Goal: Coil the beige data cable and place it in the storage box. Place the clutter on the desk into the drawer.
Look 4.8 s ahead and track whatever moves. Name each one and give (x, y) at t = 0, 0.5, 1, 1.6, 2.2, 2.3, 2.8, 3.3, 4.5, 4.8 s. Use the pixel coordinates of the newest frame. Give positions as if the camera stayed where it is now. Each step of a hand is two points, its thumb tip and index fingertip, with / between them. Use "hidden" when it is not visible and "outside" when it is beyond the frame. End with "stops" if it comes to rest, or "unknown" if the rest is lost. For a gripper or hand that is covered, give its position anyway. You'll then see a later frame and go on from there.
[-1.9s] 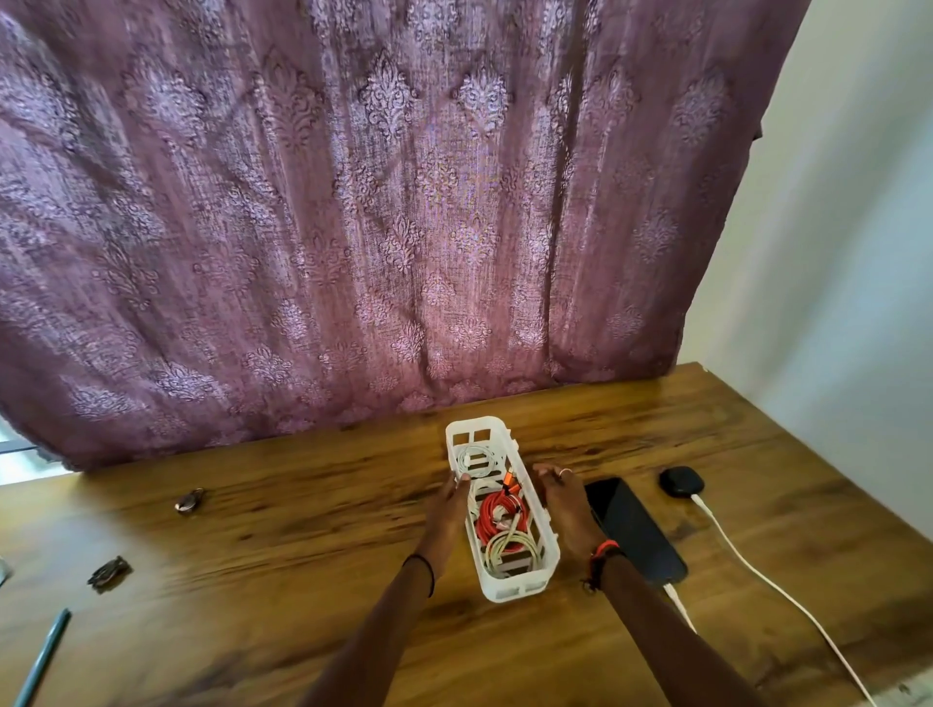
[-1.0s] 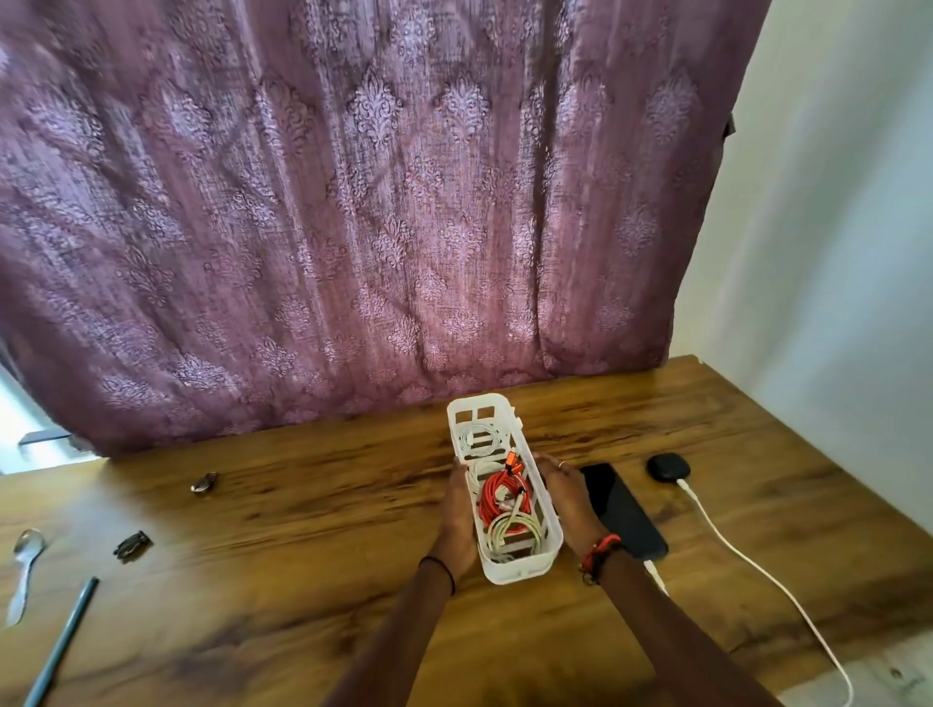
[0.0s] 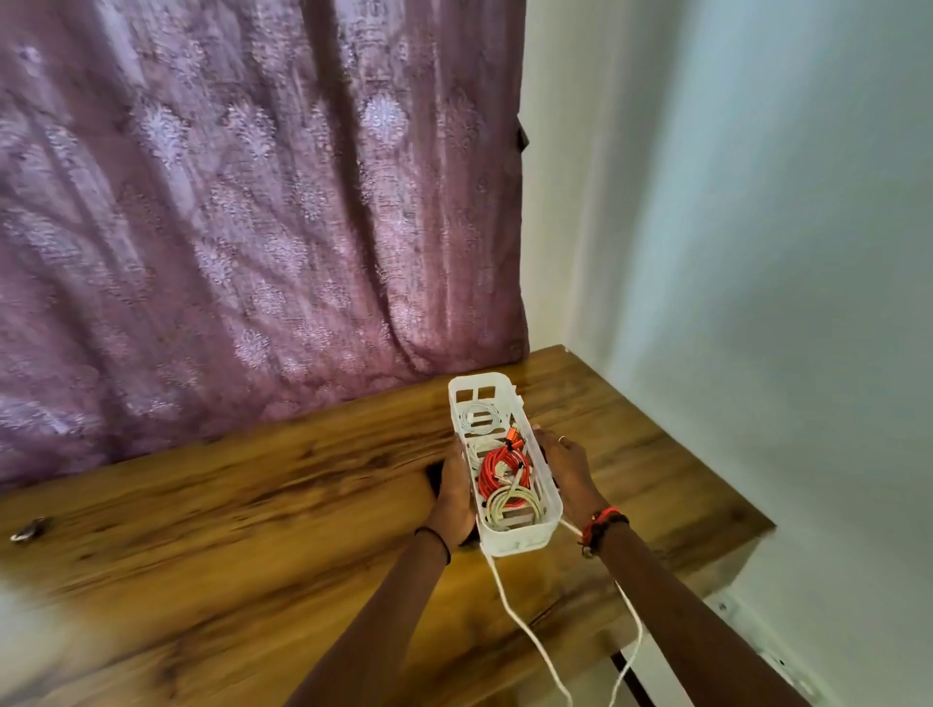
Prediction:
white plastic basket with coiled cables: (504, 465) (573, 419) (583, 409) (582, 398) (574, 374) (574, 371) stops
left hand: (469, 434)/(506, 442) (548, 394)/(580, 400) (580, 402)/(594, 401) (618, 412)/(585, 387) (608, 402)/(582, 376) (610, 395)/(585, 373) (598, 402)/(576, 377) (500, 381)/(488, 380) (69, 687)/(100, 674) outside
right hand: (530, 438)/(529, 452) (593, 391)/(590, 399) (600, 382)/(598, 386) (607, 371)/(599, 375) (609, 363)/(598, 361) (606, 363)/(596, 360) (594, 363)/(587, 363) (537, 373)/(533, 376) (251, 641)/(231, 636) outside

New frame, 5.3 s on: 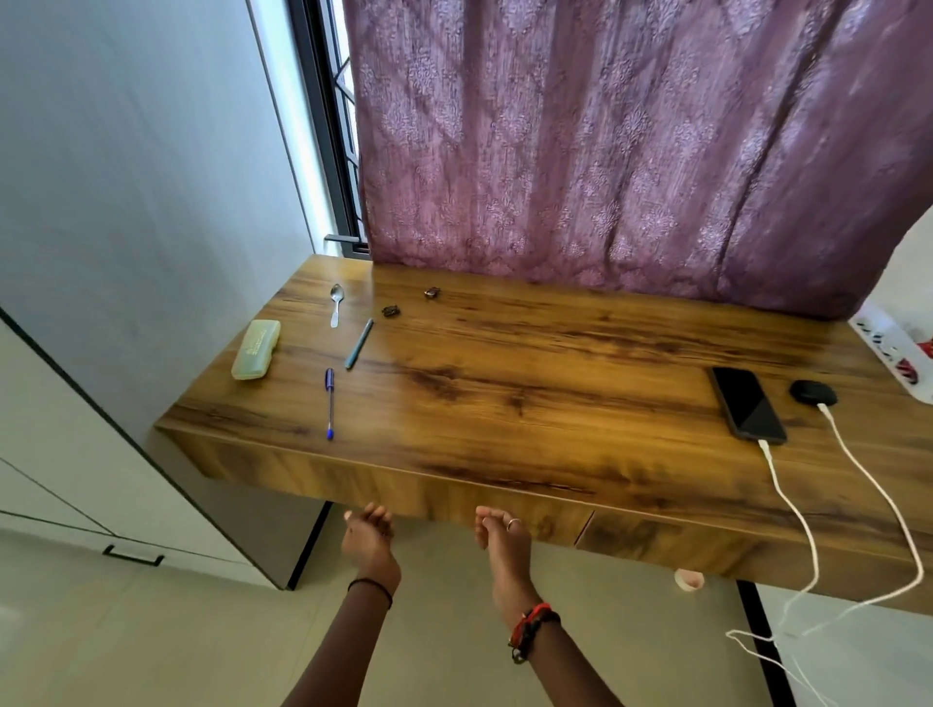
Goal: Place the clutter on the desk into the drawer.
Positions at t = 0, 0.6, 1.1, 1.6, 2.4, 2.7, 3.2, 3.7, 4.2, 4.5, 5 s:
wooden desk drawer: (401, 493) (401, 493) (396, 506) (409, 528) (382, 530) (389, 533) (386, 544) (380, 558) (372, 570) (366, 573) (363, 554)
left hand: (351, 509)/(380, 505) (309, 508)/(339, 514) (290, 488)/(334, 500) (279, 516)/(322, 524) (350, 496)/(349, 513) (349, 495)/(352, 499) (342, 519)/(347, 520) (339, 556)/(341, 562) (335, 580)/(333, 582) (332, 583)/(332, 587) (330, 558)/(329, 570)
right hand: (483, 519)/(476, 516) (445, 527)/(432, 526) (466, 517)/(447, 518) (460, 553)/(443, 555) (380, 508)/(367, 524) (407, 502)/(410, 512) (404, 532)/(411, 536) (382, 576)/(392, 576) (370, 599)/(384, 597) (368, 604)/(380, 603) (361, 577)/(372, 586)

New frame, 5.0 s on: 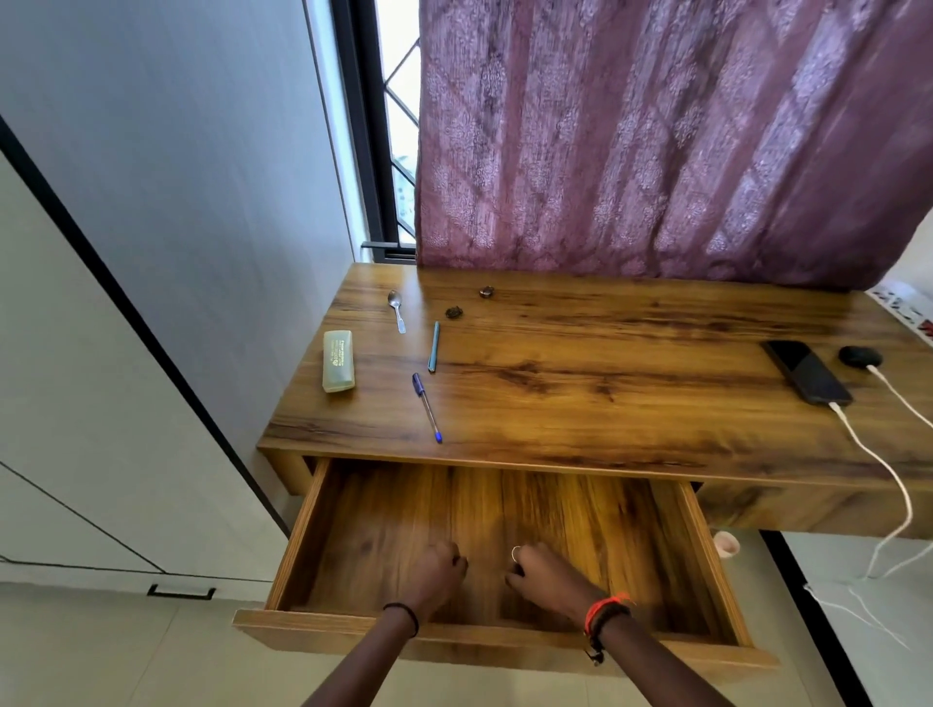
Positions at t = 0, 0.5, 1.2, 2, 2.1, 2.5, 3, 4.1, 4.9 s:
blue-capped ballpoint pen: (427, 408) (427, 408) (430, 409) (401, 551) (401, 549) (401, 536) stops
pale green plastic case: (338, 360) (338, 360) (338, 360) (338, 360) (338, 360) (338, 360) (338, 360) (350, 370) (451, 445)
left hand: (464, 557)/(463, 569) (409, 430)/(414, 436) (383, 421)/(377, 403) (375, 417)/(375, 402) stops
right hand: (506, 571)/(515, 579) (476, 475)/(487, 486) (423, 409)/(436, 411) (384, 551)/(391, 550) (385, 553)/(392, 548) (389, 533)/(387, 526) (403, 472)/(404, 478) (320, 364)/(352, 365) (408, 437)/(436, 429)

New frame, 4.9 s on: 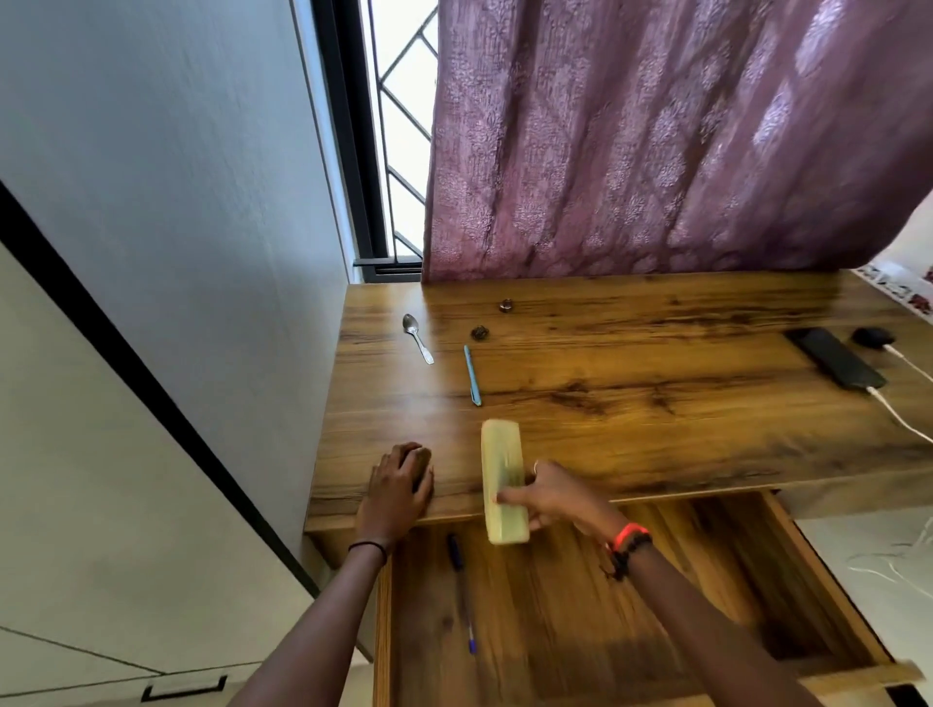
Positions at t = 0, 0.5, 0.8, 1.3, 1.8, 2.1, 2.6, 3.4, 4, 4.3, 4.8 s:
pale green plastic case: (504, 481) (532, 586) (525, 581) stops
teal pen: (472, 376) (472, 376) (472, 376) (472, 376) (472, 376) (472, 376) (474, 380) (580, 547) (591, 577) (588, 573) (583, 573)
left hand: (428, 472)/(425, 452) (430, 474)/(425, 452) (430, 473)/(424, 451) (415, 437)/(409, 421) (421, 424)/(408, 412) (422, 424)/(409, 411) (423, 424)/(410, 411) (420, 427)/(408, 413) (420, 429)/(407, 412) (420, 428)/(406, 411) (436, 419)/(426, 401)
right hand: (496, 498)/(515, 479) (523, 609)/(544, 578) (514, 603)/(536, 579) (529, 557)/(541, 551) (515, 406)/(503, 407) (479, 381)/(485, 386) (477, 404)/(483, 400) (590, 582)/(589, 568) (599, 607)/(596, 587) (605, 602)/(605, 574) (617, 502)/(630, 502)

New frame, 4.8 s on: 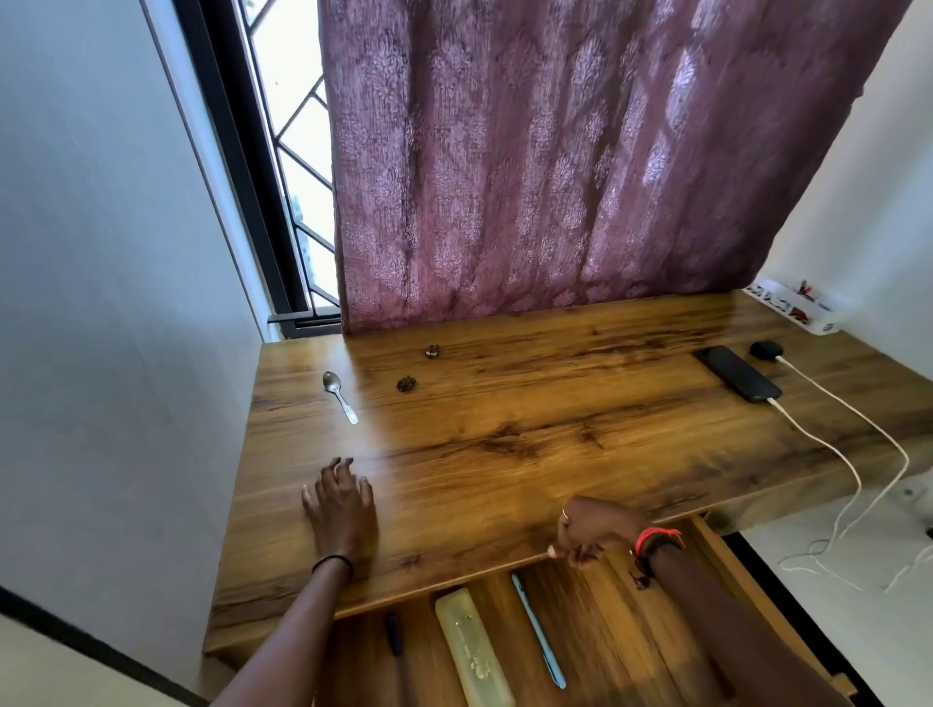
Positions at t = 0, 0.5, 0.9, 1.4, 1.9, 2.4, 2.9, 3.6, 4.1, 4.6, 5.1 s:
dark turtle-shaped trinket: (407, 383) (407, 383) (403, 386) (425, 409) (500, 477) (557, 596) stops
small steel spoon: (340, 396) (340, 396) (340, 396) (340, 396) (340, 396) (340, 396) (340, 396) (340, 396) (337, 395) (361, 414) (385, 443)
left hand: (361, 487)/(350, 469) (411, 464)/(404, 461) (413, 470)/(403, 459) (414, 471)/(403, 453) (410, 465)/(399, 449) (409, 465)/(401, 452) (407, 463)/(400, 451) (331, 459)/(315, 449) stops
right hand: (554, 556)/(566, 555) (486, 415)/(480, 418) (428, 391)/(398, 370) (432, 402)/(428, 402) (495, 490)/(499, 478) (552, 618)/(560, 596) (570, 614)/(571, 590) (418, 409)/(411, 416) (352, 411)/(344, 410) (375, 420)/(366, 415) (386, 451)/(389, 446)

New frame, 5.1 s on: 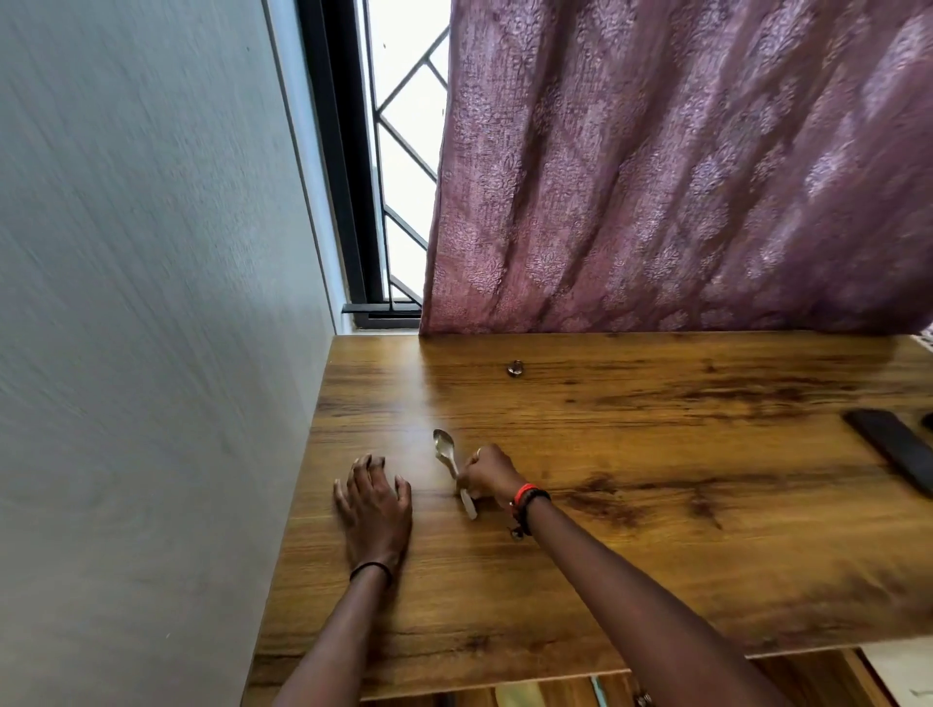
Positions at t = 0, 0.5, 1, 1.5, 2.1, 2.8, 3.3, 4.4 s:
small steel spoon: (455, 472) (596, 567) outside outside (697, 692) hidden hidden hidden
small round shiny metal trinket: (515, 369) (515, 369) (515, 369) (515, 369) (515, 369) (515, 369) (515, 369) (549, 419)
left hand: (398, 481)/(379, 463) (422, 496)/(407, 475) (541, 541)/(518, 512) (561, 555)/(538, 527) (551, 530)/(535, 506) (521, 469)/(509, 450) (508, 432)/(488, 427) (506, 439)/(486, 420)
right hand: (457, 485)/(460, 478) (587, 585)/(599, 577) outside outside (710, 706)/(691, 691) (667, 494)/(664, 505) (559, 384)/(546, 380) (544, 421)/(545, 419)

